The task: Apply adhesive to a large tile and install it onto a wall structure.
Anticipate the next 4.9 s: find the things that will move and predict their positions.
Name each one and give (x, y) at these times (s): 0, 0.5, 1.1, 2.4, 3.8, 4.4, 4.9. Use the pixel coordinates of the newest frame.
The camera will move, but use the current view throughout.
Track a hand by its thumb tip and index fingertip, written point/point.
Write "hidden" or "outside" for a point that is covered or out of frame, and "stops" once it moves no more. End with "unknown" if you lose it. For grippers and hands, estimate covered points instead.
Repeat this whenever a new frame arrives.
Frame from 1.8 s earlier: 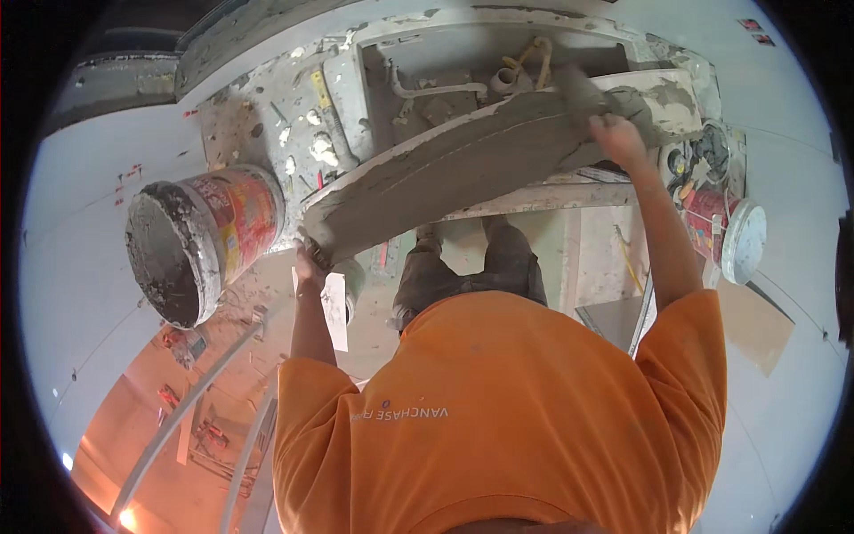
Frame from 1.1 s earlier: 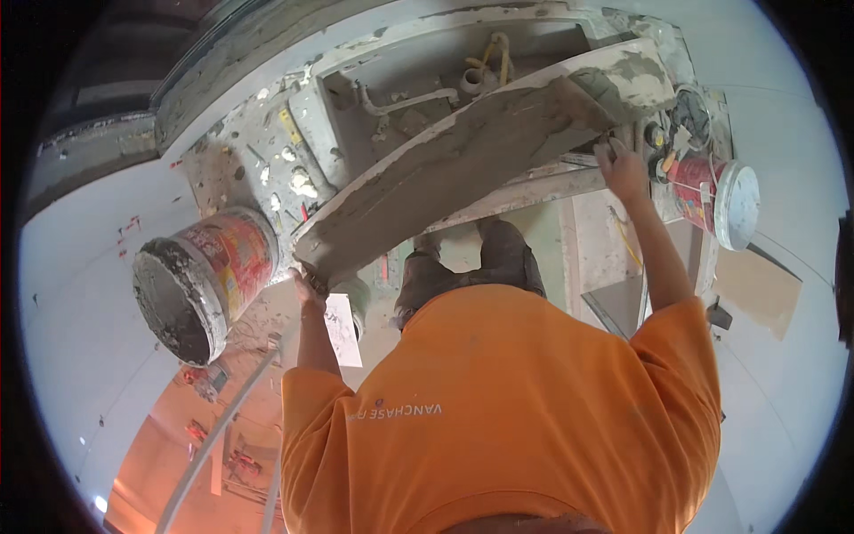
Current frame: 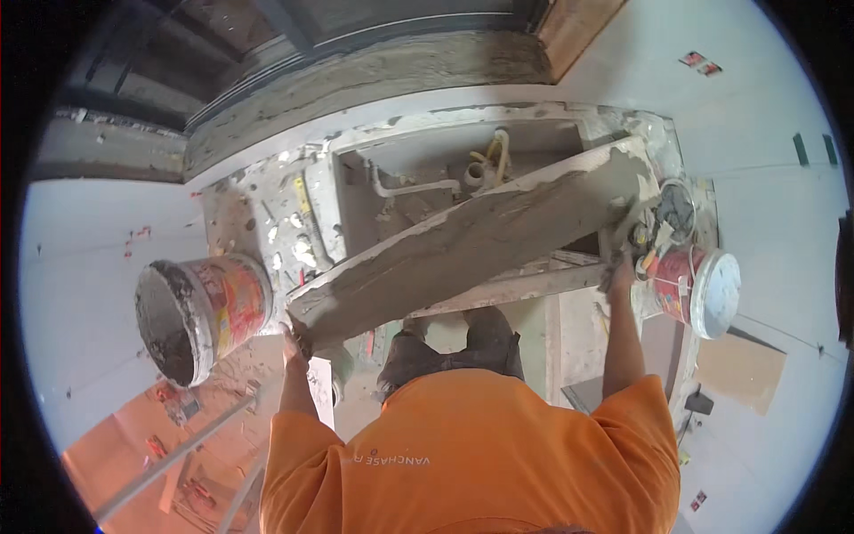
long white tile with adhesive-coated back: (474, 240) (441, 264) stops
wooden-handled trowel: (619, 240) (465, 280) (237, 283) (300, 305) (612, 165) (279, 189) (327, 313)
open red-labelled adhesive bucket: (200, 318) (200, 318) (198, 297) (256, 312) (235, 273) (248, 289) (253, 304)
left hand: (276, 325)/(302, 326) (267, 349)/(286, 344) (162, 332)/(170, 314) (245, 343)/(212, 316) (187, 320)/(181, 300) (212, 303)/(188, 287) (217, 319)/(182, 304)
right hand: (621, 257)/(616, 253) (489, 304)/(489, 322) (246, 278)/(270, 284) (285, 320)/(294, 327) (594, 203)/(601, 198) (294, 201)/(290, 182) (331, 299)/(347, 300)

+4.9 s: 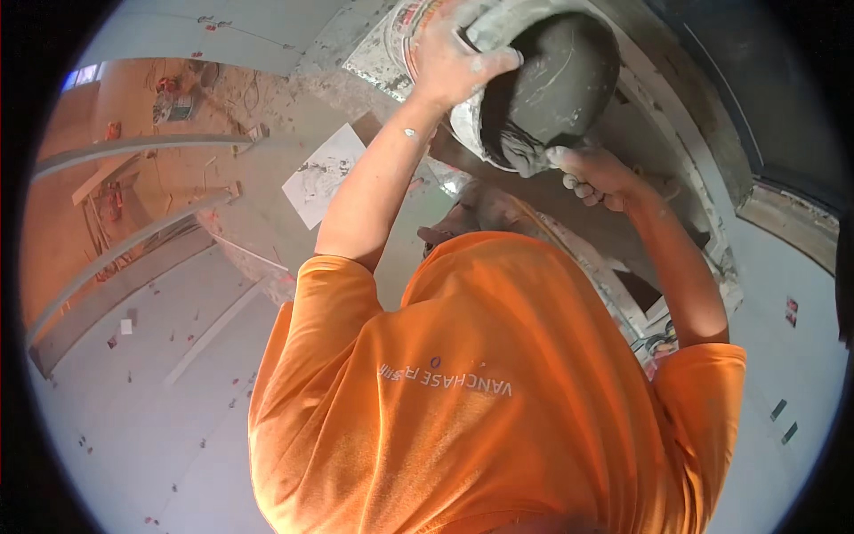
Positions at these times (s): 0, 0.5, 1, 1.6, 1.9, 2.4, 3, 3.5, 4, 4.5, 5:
long white tile with adhesive-coated back: (587, 224) (587, 224) (587, 224) (587, 224) (587, 224) (652, 243) (649, 235) (642, 239) (652, 244) (652, 243) (632, 232)
wooden-handled trowel: (536, 155) (527, 172) (719, 276) (678, 295) (661, 321) (659, 321) (699, 270) (701, 296) (705, 324) (669, 328) (659, 275)
open red-labelled adhesive bucket: (514, 80) (512, 71) (384, 14) stops
left hand: (518, 54)/outside (494, 32)/outside (276, 3)/outside (300, 82)/(315, 88) (383, 118)/(374, 133) (402, 110)/(386, 122) (400, 103)/(401, 120) (401, 105)/(396, 121) (409, 109)/(401, 126) (420, 109)/(409, 133) (405, 113)/(386, 130)
right hand: (561, 154)/(564, 167) (567, 180)/(550, 195) (675, 301)/(676, 296) (661, 303)/(660, 308) (672, 323)/(676, 327) (684, 327)/(673, 331) (698, 277)/(684, 281) (697, 311)/(686, 312) (692, 336)/(684, 336) (657, 344)/(645, 345) (661, 306)/(652, 314)

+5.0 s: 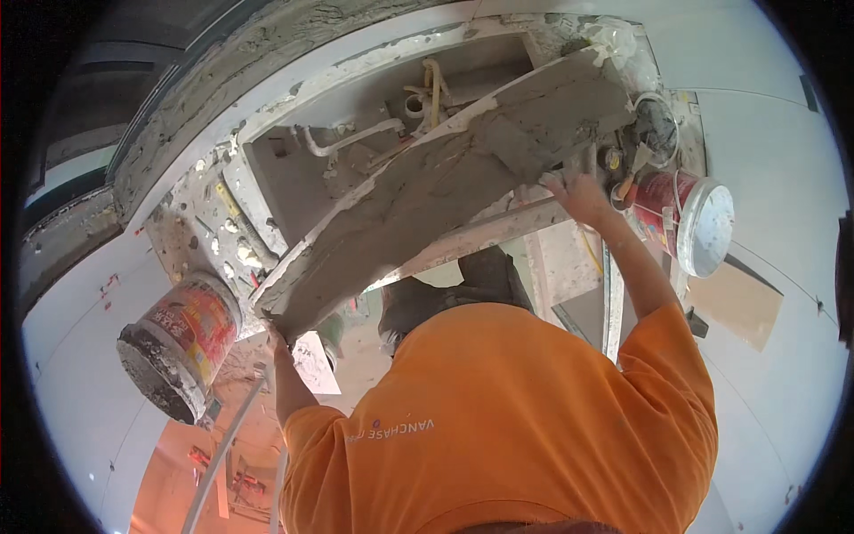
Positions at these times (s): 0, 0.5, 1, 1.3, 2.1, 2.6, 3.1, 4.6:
long white tile with adhesive-coated back: (434, 184) (427, 187) (437, 180) (449, 173) (430, 174) (425, 171) (416, 169) (403, 190)
wooden-handled trowel: (520, 154) (438, 146) (612, 93) (641, 89) (595, 144) (584, 193) (462, 270) (416, 343)
right hand: (560, 176)/(565, 190) (469, 169)/(479, 167) (627, 108)/(620, 125) (643, 111)/(651, 115) (603, 177)/(595, 193) (589, 206)/(578, 220) (490, 274)/(488, 295) (434, 315)/(438, 333)

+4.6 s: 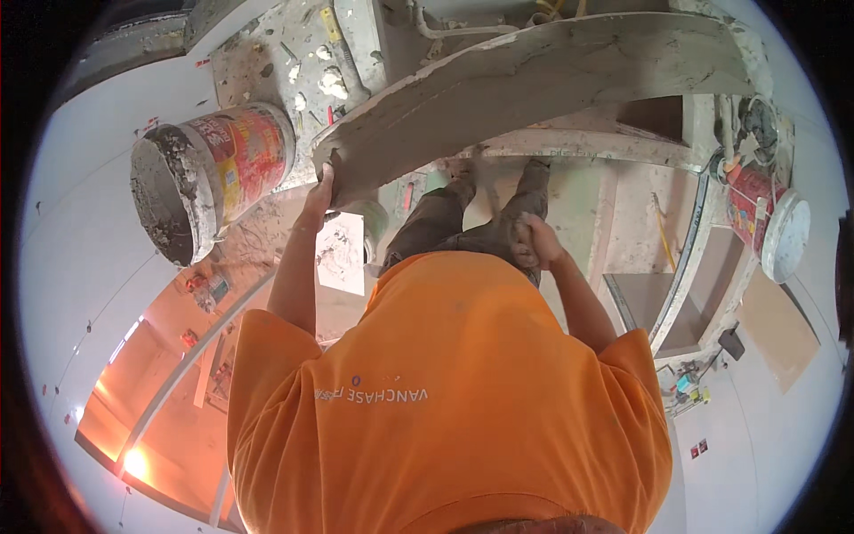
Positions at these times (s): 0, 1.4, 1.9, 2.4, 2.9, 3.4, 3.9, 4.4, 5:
long white tile with adhesive-coated back: (520, 83) (556, 88) (559, 93) (540, 97) (531, 102) outside outside outside outside
wooden-handled trowel: (496, 236) (709, 229) (709, 229) hidden hidden hidden hidden hidden hidden
left hand: (328, 164)/(334, 182) (308, 178)/(327, 180) (314, 190)/(322, 198) (312, 182)/(322, 198) (216, 241)/(240, 209) (83, 195)/(79, 177) (168, 2)/(181, 5) (211, 11)/(219, 11) (204, 18)/(214, 16)
right hand: (523, 213)/(522, 234) (661, 139)/(651, 126) (642, 81)/(623, 66) (644, 76)/(625, 62) (718, 44)/(694, 23) (756, 90)/(734, 59) (743, 82)/(715, 56) unknown

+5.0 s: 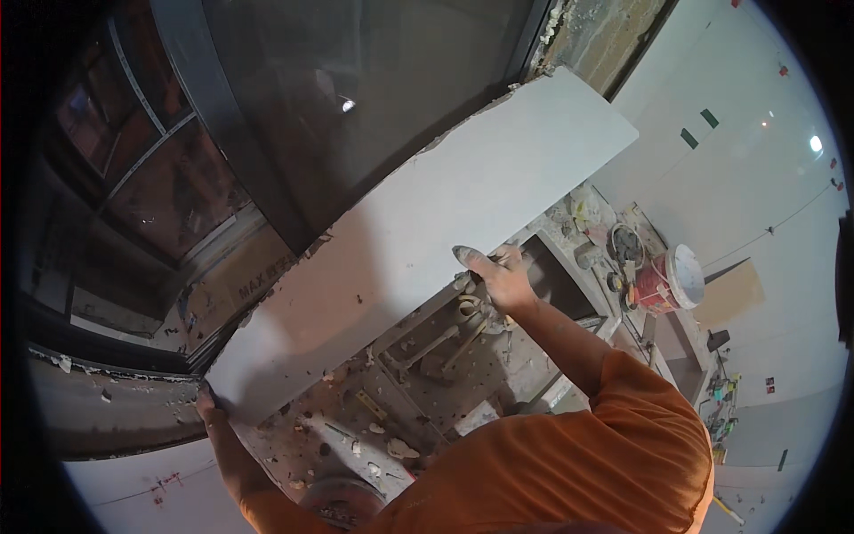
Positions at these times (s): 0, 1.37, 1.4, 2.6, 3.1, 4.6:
long white tile with adhesive-coated back: (420, 227) (393, 280) (392, 281) (362, 278) (353, 275) (342, 286)
left hand: (199, 377)/(204, 375) (205, 386)/(208, 395) (206, 388)/(207, 398) (238, 376)/(252, 383) (266, 368)/(264, 368) (266, 365)/(263, 362)
right hand: (464, 258)/(464, 262) (442, 260)/(439, 266) (442, 260)/(438, 266) (446, 233)/(443, 236) (442, 222)/(440, 232) (431, 245)/(429, 251)

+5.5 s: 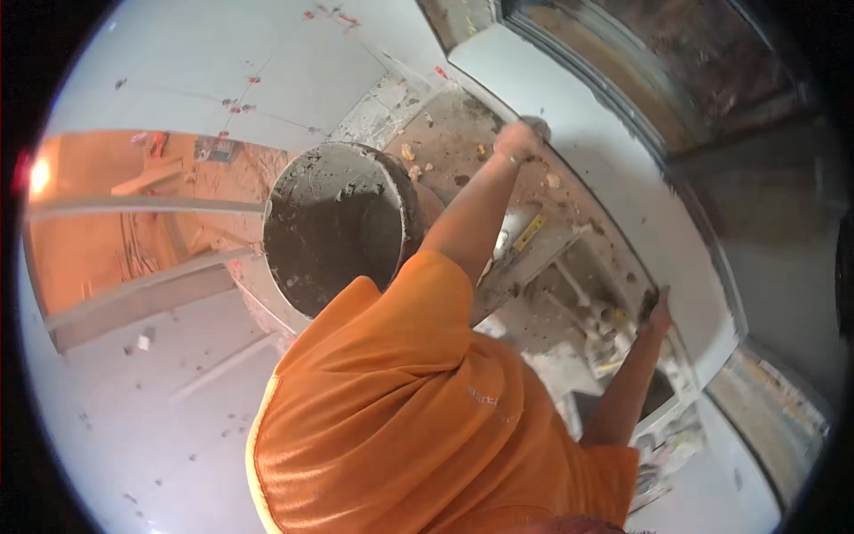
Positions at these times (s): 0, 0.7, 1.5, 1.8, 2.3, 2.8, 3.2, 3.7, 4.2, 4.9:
left hand: (535, 142)/(528, 141) (521, 203)/(513, 170) (515, 292)/(541, 273) (629, 268)/(667, 252) (626, 263)/(662, 247) (605, 217)/(632, 197) (599, 199)/(627, 173) (599, 203)/(624, 165) (532, 102)/(504, 109) (539, 104)/(505, 114)
right hand: (668, 287)/(658, 287) (579, 316)/(579, 319) (589, 349)/(592, 350) (710, 330)/(718, 331) (708, 319)/(717, 320) (708, 329)/(715, 323) (699, 292)/(709, 289) (688, 263)/(698, 256) (688, 264)/(697, 258) (639, 176)/(646, 158)

